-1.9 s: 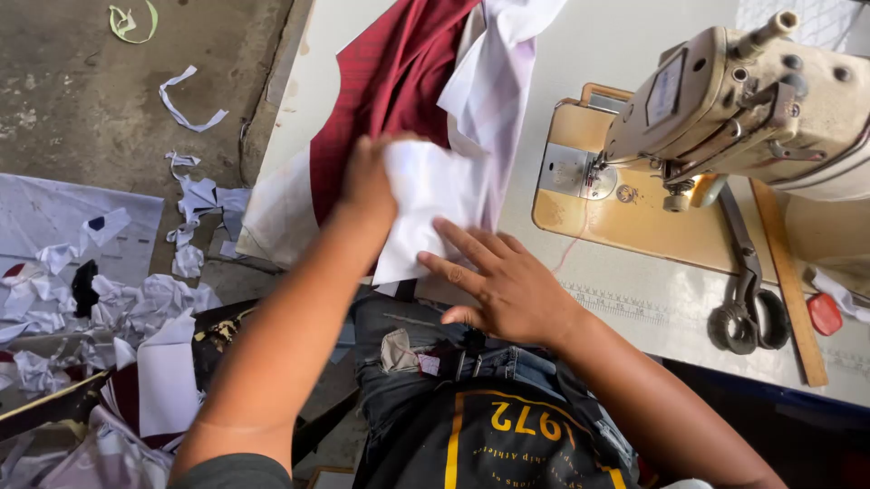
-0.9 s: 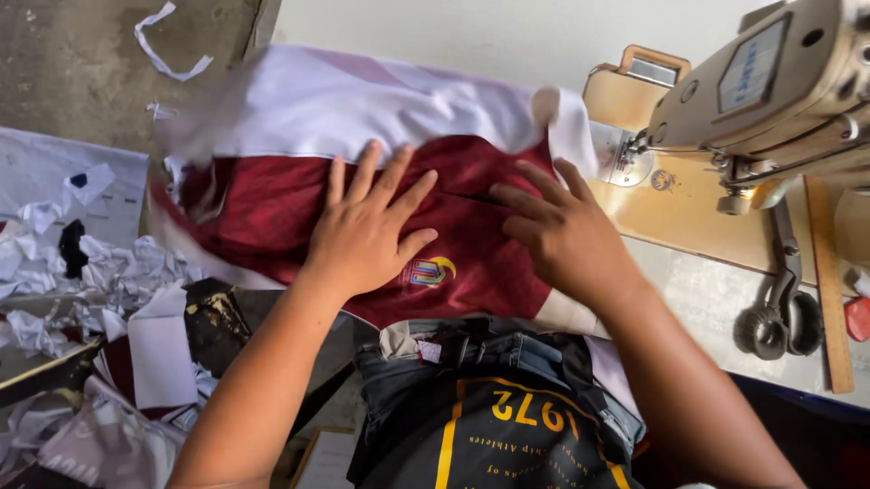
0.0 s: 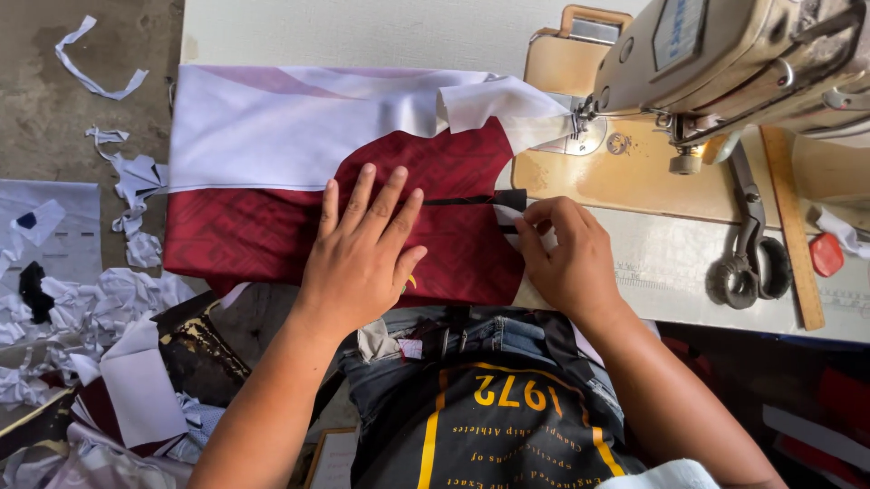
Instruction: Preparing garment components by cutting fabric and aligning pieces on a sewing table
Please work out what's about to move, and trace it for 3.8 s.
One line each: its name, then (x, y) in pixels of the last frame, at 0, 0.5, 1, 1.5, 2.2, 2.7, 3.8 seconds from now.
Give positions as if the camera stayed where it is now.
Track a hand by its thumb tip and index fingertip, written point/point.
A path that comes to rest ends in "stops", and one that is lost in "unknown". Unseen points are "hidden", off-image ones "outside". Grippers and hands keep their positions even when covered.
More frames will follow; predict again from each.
left hand: (427, 248)/(422, 192) (450, 261)/(442, 194) (385, 226)/(370, 150) (415, 233)/(400, 157) (356, 197)/(338, 135) (454, 273)/(446, 186) (462, 304)/(458, 207)
right hand: (523, 223)/(531, 223) (511, 212)/(521, 206) (492, 214)/(493, 190) (494, 206)/(495, 192) (433, 284)/(431, 196) (462, 276)/(484, 177) (481, 221)/(479, 194)

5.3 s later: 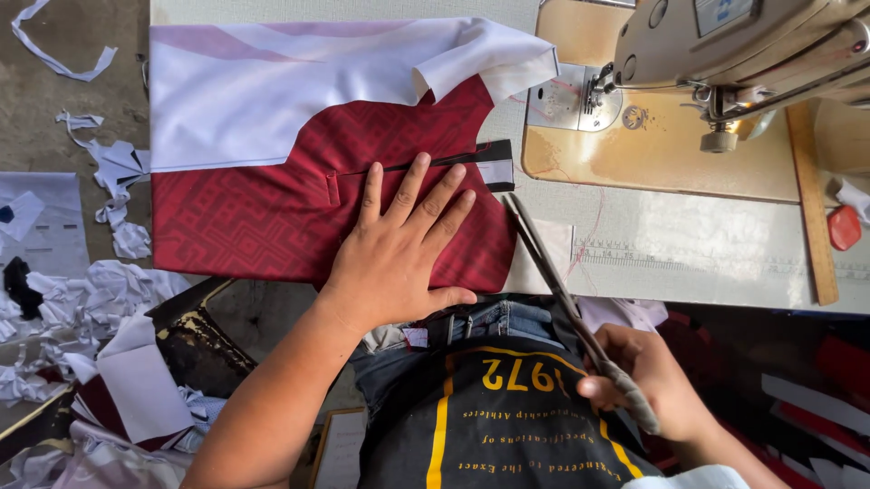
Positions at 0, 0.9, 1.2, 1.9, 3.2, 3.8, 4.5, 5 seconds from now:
maroon and white jersey with black placket: (333, 152) (325, 153) (326, 153) (329, 153) (330, 183) (332, 184) (328, 180) (338, 177)
large dark tailor's scissors: (578, 323) (529, 282) (525, 282) (539, 289) (532, 283) (533, 287) (716, 212) (723, 212)
black and white placket offcuts: hidden hidden hidden (552, 172) (552, 172) (552, 172) (552, 172) (600, 254)
left hand: (480, 302)/(473, 192) (475, 304)/(473, 193) (475, 305)/(475, 193) (469, 206)/(465, 150) (472, 207)/(455, 119) (473, 206)/(455, 121) (429, 247)/(432, 211) (433, 248)/(435, 236)
right hand: (576, 391)/(595, 375) (522, 354)/(547, 343) (516, 352)/(539, 348) (533, 354)/(551, 349) (520, 355)/(550, 345) (518, 356)/(553, 350) (718, 267)/(725, 226) (553, 248)/(591, 267)

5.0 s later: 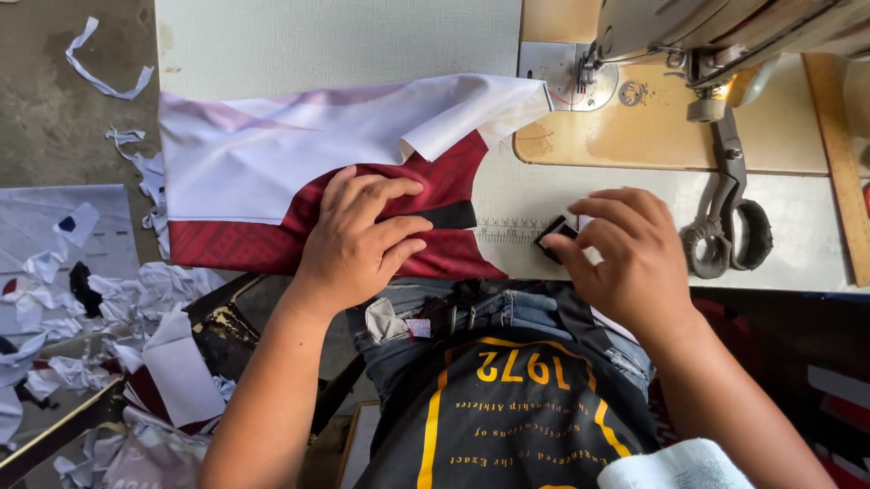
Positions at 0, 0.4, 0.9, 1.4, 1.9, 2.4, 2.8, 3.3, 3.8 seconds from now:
maroon and white jersey with black placket: (326, 174) (328, 175) (325, 184) (326, 209) (377, 220) (363, 225) (357, 222) (360, 207) (505, 310)
left hand: (423, 239)/(424, 228) (418, 224)/(408, 217) (422, 211)/(407, 175) (440, 211)/(401, 152) (372, 191)/(366, 170) (398, 251)/(363, 206) (408, 252)/(338, 198) (402, 252)/(366, 230) (530, 387)/(514, 339)
right hand: (544, 236)/(584, 253) (564, 281)/(585, 292) (537, 318)/(538, 275) (553, 291)/(559, 254) (495, 321)/(471, 245) (496, 317)/(474, 236) (493, 308)/(482, 225) (480, 310)/(482, 219) (551, 373)/(550, 362)

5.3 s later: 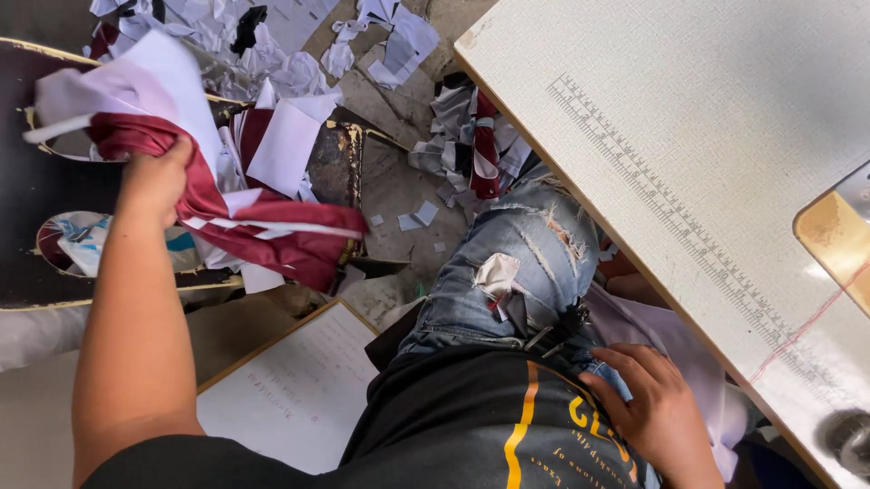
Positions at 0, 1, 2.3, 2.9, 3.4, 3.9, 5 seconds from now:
maroon and white jersey with black placket: (190, 170) (195, 196) hidden hidden hidden hidden (235, 157)
lilac, white and maroon jersey: (652, 340) (652, 340) (643, 408) (666, 456) outside (672, 177) (698, 193)
left hand: (187, 134)/(186, 145) (182, 178)/(135, 200) (642, 398)/(662, 392) (654, 480)/(668, 464) (710, 429)/(728, 437) outside (666, 138)/(682, 109)
right hand: (585, 380)/(595, 354) (671, 398)/(691, 393) outside outside outside outside (752, 380)/(794, 371)

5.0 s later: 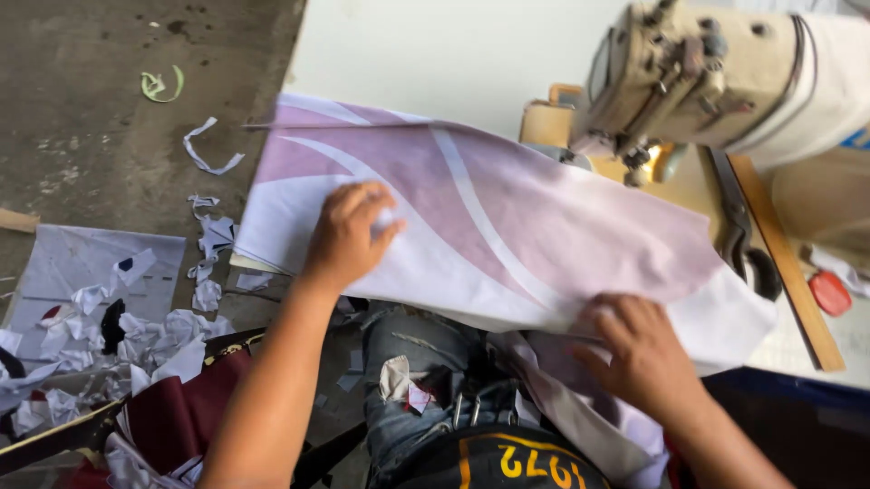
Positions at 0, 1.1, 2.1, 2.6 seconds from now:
lilac, white and maroon jersey: (489, 224) (484, 224) (463, 265) (466, 232)
left hand: (404, 231)/(394, 213) (486, 332)/(441, 280) (170, 291)/(183, 269) (301, 215)/(315, 196)
right hand: (587, 331)/(595, 307) (657, 346)/(686, 337) outside (702, 313)/(694, 296)

